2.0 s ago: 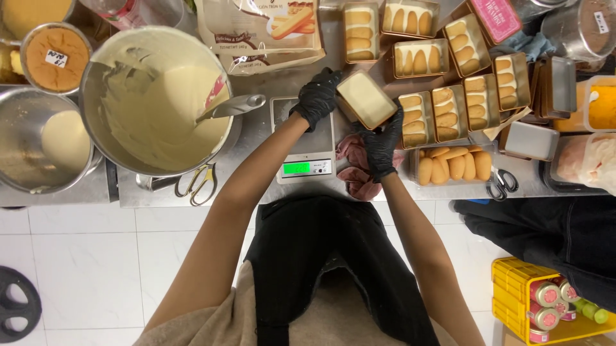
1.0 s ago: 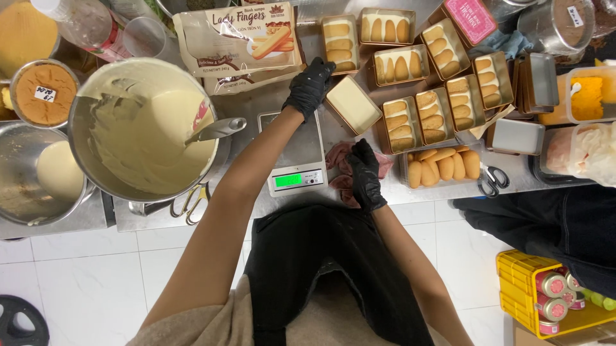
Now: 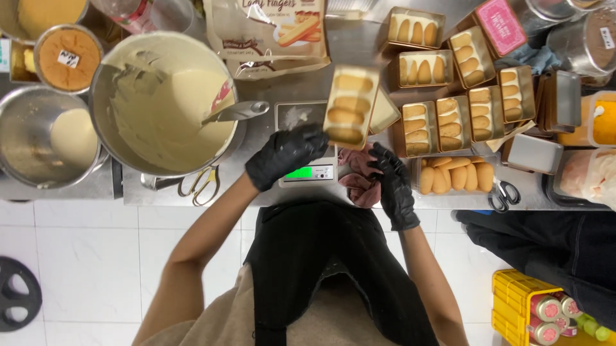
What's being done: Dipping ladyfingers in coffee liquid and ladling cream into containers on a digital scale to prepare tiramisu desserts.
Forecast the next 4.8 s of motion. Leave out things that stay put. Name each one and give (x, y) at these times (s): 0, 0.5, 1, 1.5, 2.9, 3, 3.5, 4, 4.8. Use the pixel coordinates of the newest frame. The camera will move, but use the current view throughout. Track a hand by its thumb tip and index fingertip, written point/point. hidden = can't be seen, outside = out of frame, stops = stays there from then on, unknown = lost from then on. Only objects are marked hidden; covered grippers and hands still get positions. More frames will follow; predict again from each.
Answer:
gold rectangular dessert tin: (350, 106) (306, 148) (296, 132) (276, 142) stops
long steel ladle: (219, 115) (219, 115) (219, 115) (219, 115) (205, 117) (201, 133) (232, 132) (267, 125) (349, 119)
left hand: (320, 147)/(321, 138) (276, 163)/(281, 158) (261, 153)/(265, 134) (241, 185)/(241, 170) (152, 174)/(144, 160) (148, 175)/(138, 162) (150, 174)/(140, 160) (154, 173)/(146, 158) (156, 179)/(138, 166)
right hand: (378, 161)/(374, 150) (335, 138)/(331, 132) (338, 145)/(334, 137) (358, 168)/(356, 161) (186, 133)/(173, 120) (186, 152)/(164, 144) (262, 136)/(251, 124) (314, 139)/(302, 124) (405, 143)/(398, 130)

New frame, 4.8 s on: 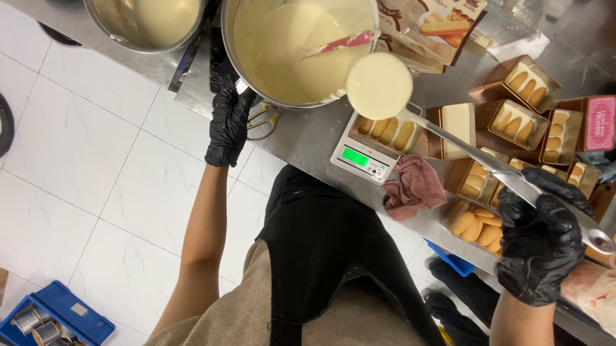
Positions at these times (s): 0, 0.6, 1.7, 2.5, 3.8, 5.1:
long steel ladle: (460, 146) (448, 178) (474, 176) (443, 188) (473, 179) (467, 177)
left hand: (247, 96)/(236, 74) (248, 91)/(233, 60) (247, 83)/(230, 51) (249, 83)/(235, 51) stops
right hand: (543, 204)/(538, 188) (490, 239)/(489, 222) (529, 244)/(528, 236) (464, 245)/(467, 235) (529, 253)/(525, 241) (515, 246)/(516, 236)

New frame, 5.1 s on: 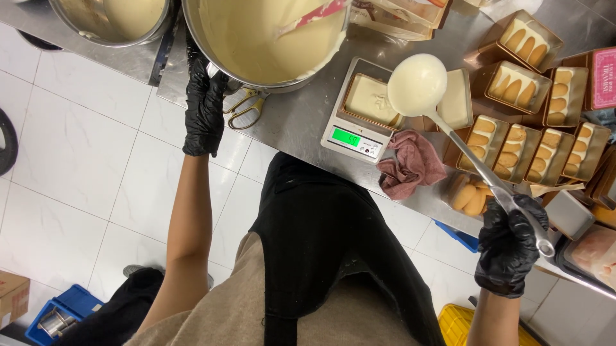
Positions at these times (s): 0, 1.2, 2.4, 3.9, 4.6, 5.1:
gold rectangular dessert tin: (372, 101) (372, 101) (396, 114) (477, 178) (499, 171) (434, 135)
long steel ladle: (465, 150) (435, 99) (326, 52) stops
left hand: (224, 74)/(208, 44) (222, 81)/(208, 57) (354, 136)/(362, 85) (403, 185)/(425, 126) (400, 177)/(419, 106) (375, 95)/(378, 83)
right hand: (518, 218)/(519, 207) (525, 173)/(519, 156) (400, 206)/(404, 192) (442, 208)/(485, 174) (401, 200)/(462, 179) (383, 202)/(413, 182)

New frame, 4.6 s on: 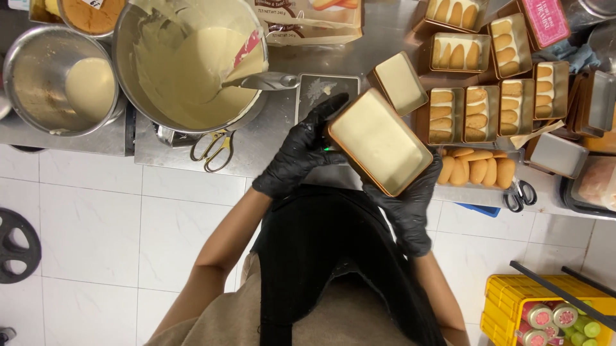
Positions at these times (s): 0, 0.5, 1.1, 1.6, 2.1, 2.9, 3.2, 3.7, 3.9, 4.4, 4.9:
gold rectangular dessert tin: (379, 141) (333, 126) (356, 132) (374, 129) (377, 132) (362, 107) (359, 98) (365, 107) (362, 112) (389, 150) (403, 142)
pink cloth: (382, 155) (390, 150) (406, 150) (422, 141) (420, 155) (381, 171) (379, 160) (373, 168) (379, 167) (401, 171) (401, 171)
left hand: (348, 167)/(344, 99) (305, 101)/(312, 88) (342, 94)/(355, 76) (367, 95)/(368, 73) (369, 91)/(381, 69) (344, 77)/(347, 58) (337, 76)/(330, 56) (343, 89)/(330, 67) (344, 94)/(332, 73) (373, 130)/(368, 112) (383, 78)/(377, 75)
right hand: (362, 187)/(411, 150) (358, 192)/(377, 166) (432, 149)/(412, 140) (403, 154)/(407, 144) (431, 144)/(433, 129) (389, 170)/(393, 154) (368, 170)/(380, 149) (365, 162)/(374, 151) (371, 170)/(382, 152) (400, 177)/(394, 165) (397, 178)/(400, 175)

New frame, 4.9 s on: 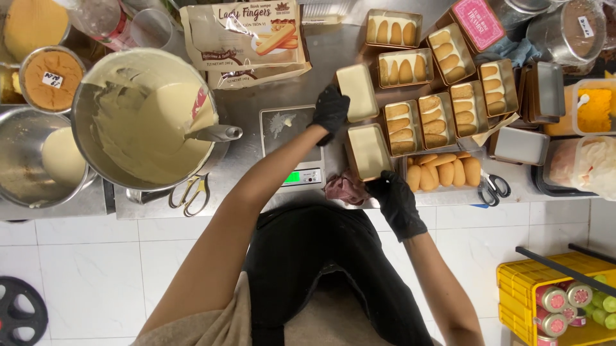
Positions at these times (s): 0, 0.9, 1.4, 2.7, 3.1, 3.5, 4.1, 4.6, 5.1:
gold rectangular dessert tin: (356, 93) (344, 42) stops
gold rectangular dessert tin: (370, 152) (356, 97) stops
gold rectangular dessert tin: (400, 128) (400, 128) (406, 122) (265, 190) (259, 198) (250, 203) (264, 173) (289, 142) (279, 143)
pink cloth: (345, 188) (345, 188) (361, 178) (332, 177) (253, 141) (261, 113) (291, 138) (343, 173) (356, 172)
left hand: (343, 95)/(338, 93) (361, 139)/(345, 116) (356, 164)/(353, 144) (249, 192)/(257, 177) (245, 202)/(252, 183) (235, 208)/(241, 190) (244, 173)/(252, 159) (271, 141)/(272, 131) (267, 168)/(270, 157)
right hand: (371, 186)/(373, 183) (384, 161)/(375, 152) (394, 148)/(388, 150) (349, 180)/(354, 165) (275, 142)/(283, 107) (269, 109)/(275, 97) (309, 139)/(303, 118) (342, 174)/(346, 151) (334, 170)/(333, 158)

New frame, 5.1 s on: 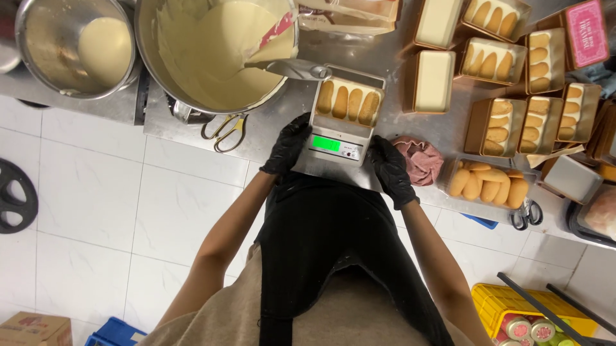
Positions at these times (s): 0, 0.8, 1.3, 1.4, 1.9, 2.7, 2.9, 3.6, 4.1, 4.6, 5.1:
long steel ladle: (267, 65) (267, 65) (267, 65) (267, 55) (261, 95) (327, 77) (364, 76) (443, 107) (421, 140) (434, 140) (426, 129)
left hand: (307, 128)/(312, 118) (307, 144)/(310, 133) (209, 127)/(169, 119) (202, 121)/(167, 105) (199, 111)/(195, 98) (201, 111)/(193, 97) (197, 113)/(185, 97) (193, 114)/(184, 99) (185, 110)/(172, 91) stops
right hand: (372, 152)/(375, 139) (358, 155)/(368, 155) (321, 94)/(325, 59) (294, 65)/(296, 34) (288, 110)/(272, 91) (416, 82)/(398, 73) (462, 85)/(442, 74) (535, 140)/(514, 125) (479, 180)/(474, 156) (483, 191)/(487, 174) (489, 179)/(487, 161)

